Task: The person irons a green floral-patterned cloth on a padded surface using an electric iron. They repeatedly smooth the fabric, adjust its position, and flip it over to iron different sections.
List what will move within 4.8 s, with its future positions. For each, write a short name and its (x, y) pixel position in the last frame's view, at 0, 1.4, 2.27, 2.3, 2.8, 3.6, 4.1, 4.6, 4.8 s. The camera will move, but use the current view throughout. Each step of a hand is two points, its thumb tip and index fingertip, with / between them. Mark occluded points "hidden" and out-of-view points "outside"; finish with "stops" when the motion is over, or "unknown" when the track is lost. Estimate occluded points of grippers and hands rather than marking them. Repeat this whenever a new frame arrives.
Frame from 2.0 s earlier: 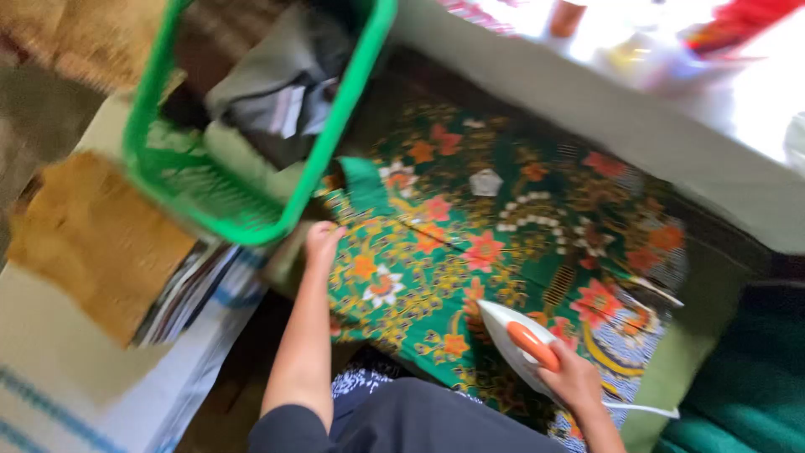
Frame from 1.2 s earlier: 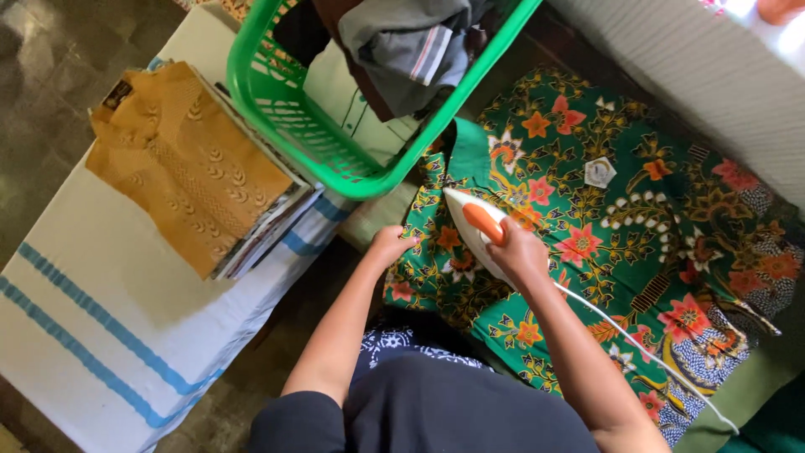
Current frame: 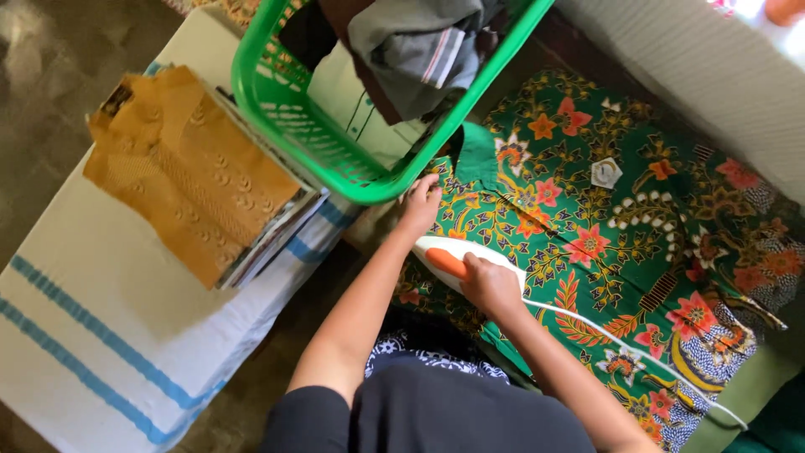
white and orange electric iron: (463, 266) (484, 236) (649, 334) (652, 337) (708, 395) (511, 271) (531, 300) (657, 394) (675, 416)
left hand: (438, 190)/(438, 179) (398, 273)/(393, 267) (477, 317)/(464, 286) (477, 317)/(464, 286) (457, 320)/(443, 301) (453, 320)/(434, 315) (463, 330)/(458, 321) (470, 338)/(477, 324) (471, 334)/(475, 330)
right hand: (466, 278)/(470, 267) (489, 249)/(497, 240) (663, 354)/(672, 340) (668, 358)/(678, 344) (722, 417)/(731, 401) (514, 283)/(518, 268) (532, 313)/(542, 301) (662, 413)/(677, 404) (689, 445)/(699, 429)

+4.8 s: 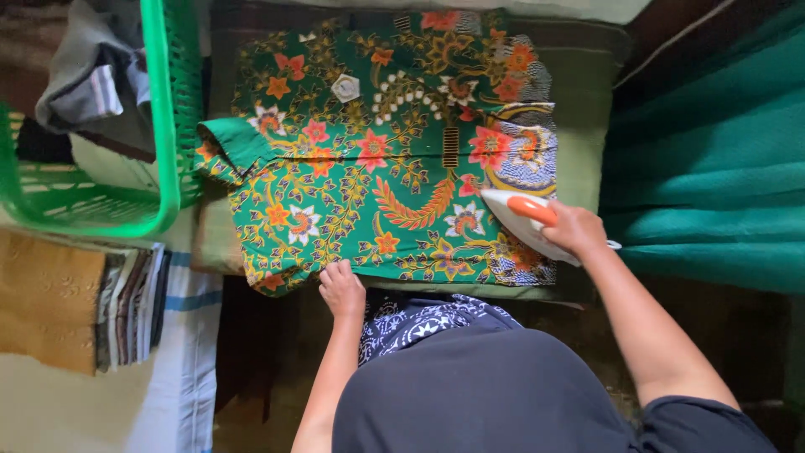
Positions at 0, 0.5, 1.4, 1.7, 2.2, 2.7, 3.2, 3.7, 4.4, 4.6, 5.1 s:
white and orange electric iron: (528, 220) (423, 237) (513, 251) (505, 261) (402, 261) (383, 265) (372, 266) (363, 265) (353, 252) (378, 260) (473, 268)
right hand: (548, 233)/(552, 216) (434, 244)/(435, 231) (532, 265)/(534, 247) (528, 275)/(528, 257) (413, 273)/(413, 256) (392, 278)/(393, 262) (380, 281)/(383, 267) (371, 277)/(375, 266) (362, 262)/(364, 249) (389, 270)/(389, 257) (486, 281)/(487, 264)

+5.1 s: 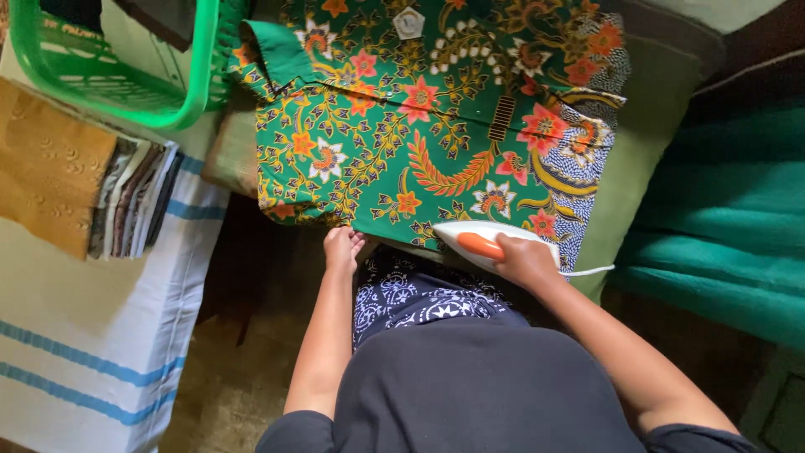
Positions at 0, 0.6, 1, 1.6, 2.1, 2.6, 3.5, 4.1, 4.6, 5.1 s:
white and orange electric iron: (488, 248) (513, 254) (425, 235) (355, 216) (354, 210) (335, 181) (464, 244) (542, 258) (424, 225) (338, 201)
left hand: (350, 226)/(348, 227) (349, 228)/(349, 229) (351, 230)/(352, 231) (352, 231)/(354, 230) (352, 232)/(355, 230) (354, 232)/(357, 233) (349, 230)/(348, 230) (350, 231)/(349, 232) (310, 226)/(309, 229) (264, 206)/(269, 209)
right hand: (498, 264)/(503, 247) (528, 272)/(531, 254) (426, 253)/(440, 237) (349, 231)/(366, 220) (353, 228)/(368, 216) (328, 196)/(344, 184) (466, 261)/(479, 248) (556, 275)/(561, 257) (429, 241)/(439, 225) (341, 216)/(351, 200)

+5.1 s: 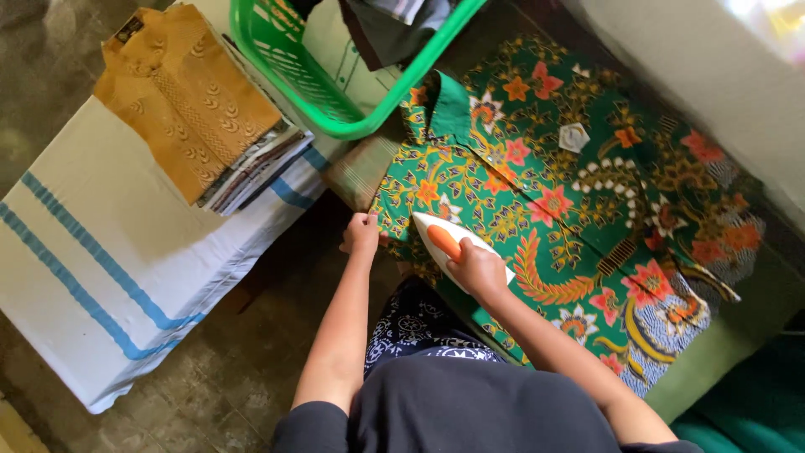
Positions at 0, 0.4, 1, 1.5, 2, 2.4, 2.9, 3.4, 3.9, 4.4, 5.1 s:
white and orange electric iron: (453, 249) (419, 211) (405, 198) (441, 180) (498, 202) (551, 237) (631, 313) (683, 347) (614, 295) (502, 227) (457, 220)
left hand: (376, 217)/(375, 221) (374, 217)/(381, 218) (383, 216)/(384, 219) (379, 216)/(382, 220) (396, 221)/(384, 203) (399, 228)/(385, 208) (394, 230)/(379, 214) (386, 235)/(372, 223) (370, 236)/(352, 221) (368, 233)/(365, 231) (368, 238)/(366, 235)
right hand: (450, 264)/(464, 254) (419, 222)/(430, 207) (402, 210)/(413, 195) (442, 192)/(456, 183) (498, 211)/(511, 206) (554, 248)/(566, 244) (635, 325)/(650, 311) (696, 364)/(707, 350) (622, 313)/(630, 296) (501, 235)/(514, 227) (455, 227)/(467, 218)

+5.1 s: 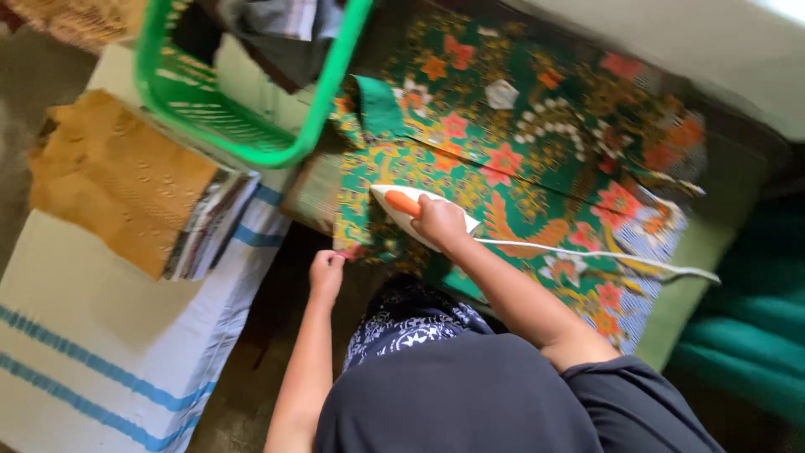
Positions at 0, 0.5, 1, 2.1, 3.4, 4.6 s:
white and orange electric iron: (415, 213) (569, 247) (600, 294) (361, 199) (553, 302) (584, 265)
left hand: (340, 258)/(338, 256) (356, 266)/(330, 255) (350, 278)/(324, 267) (321, 286)/(312, 280) (430, 281)/(422, 255) (433, 274)/(425, 270)
right hand: (415, 220)/(425, 207) (580, 260)/(594, 251) (616, 313)/(622, 294) (354, 203)/(359, 189) (568, 324)/(573, 307) (602, 282)/(610, 274)

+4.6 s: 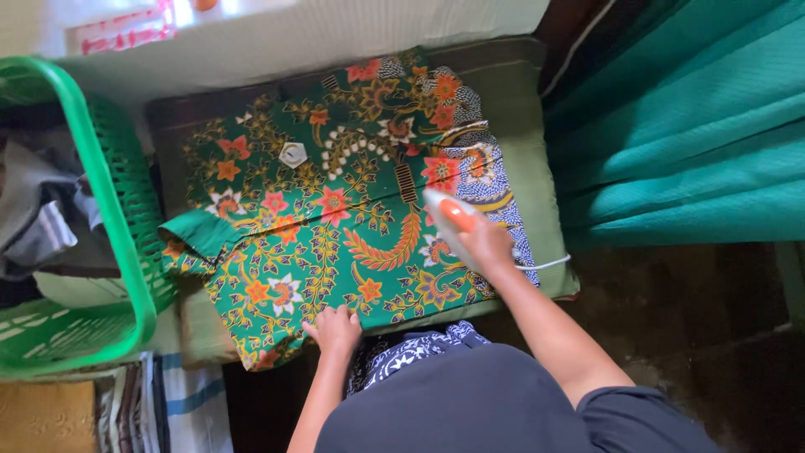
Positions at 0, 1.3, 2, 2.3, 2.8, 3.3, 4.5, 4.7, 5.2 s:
white and orange electric iron: (458, 226) (503, 90) (512, 96) stops
green floral batik shirt: (350, 208) (350, 208) (351, 207) (336, 212) (340, 242) (360, 258) (358, 232) (361, 230) (354, 221)
left hand: (354, 316)/(348, 317) (329, 387)/(325, 385) (253, 343)/(249, 340) (232, 354)/(235, 352) (201, 398)/(203, 395) (227, 423)/(231, 420) (329, 286)/(319, 270) stops
right hand: (464, 235)/(472, 223) (510, 85)/(514, 59) (522, 261)/(532, 254) (523, 260)/(530, 257) (540, 312)/(547, 311) (542, 361)/(543, 359) (518, 101)/(511, 96) (480, 148)/(467, 123) (471, 119)/(465, 116)

